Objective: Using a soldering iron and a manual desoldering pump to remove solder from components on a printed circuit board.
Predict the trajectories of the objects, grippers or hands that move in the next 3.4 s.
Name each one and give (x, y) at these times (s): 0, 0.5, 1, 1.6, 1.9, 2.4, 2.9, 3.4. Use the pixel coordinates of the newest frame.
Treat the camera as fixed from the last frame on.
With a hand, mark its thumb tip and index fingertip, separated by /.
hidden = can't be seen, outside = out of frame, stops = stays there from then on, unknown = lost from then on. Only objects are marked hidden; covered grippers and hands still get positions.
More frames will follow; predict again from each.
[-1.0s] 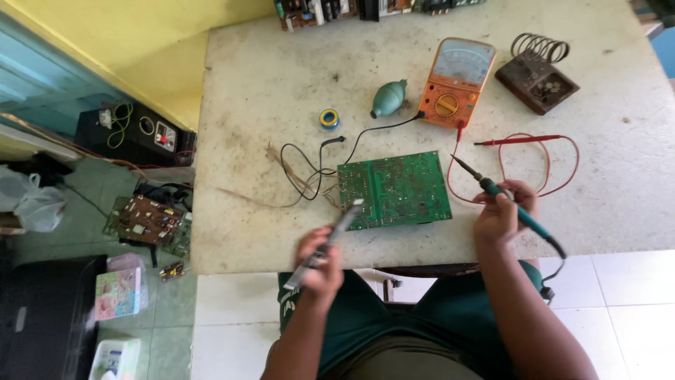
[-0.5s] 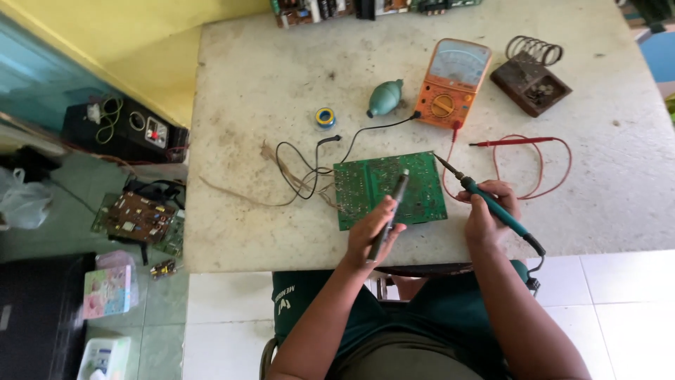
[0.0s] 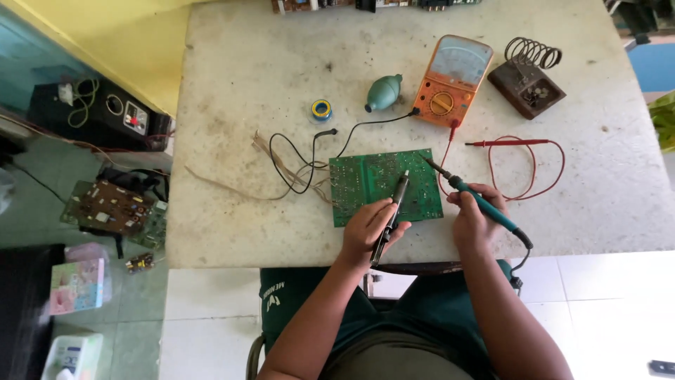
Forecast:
black and silver desoldering pump: (390, 217) (387, 212) (389, 215) (386, 211) (387, 210) (382, 214) (272, 105) (310, 80)
left hand: (407, 223)/(397, 206) (401, 220)/(390, 209) (401, 223)/(389, 211) (400, 220)/(385, 211) (402, 219)/(388, 211) (393, 220)/(381, 214) (265, 99)/(255, 118) (298, 70)/(273, 83)

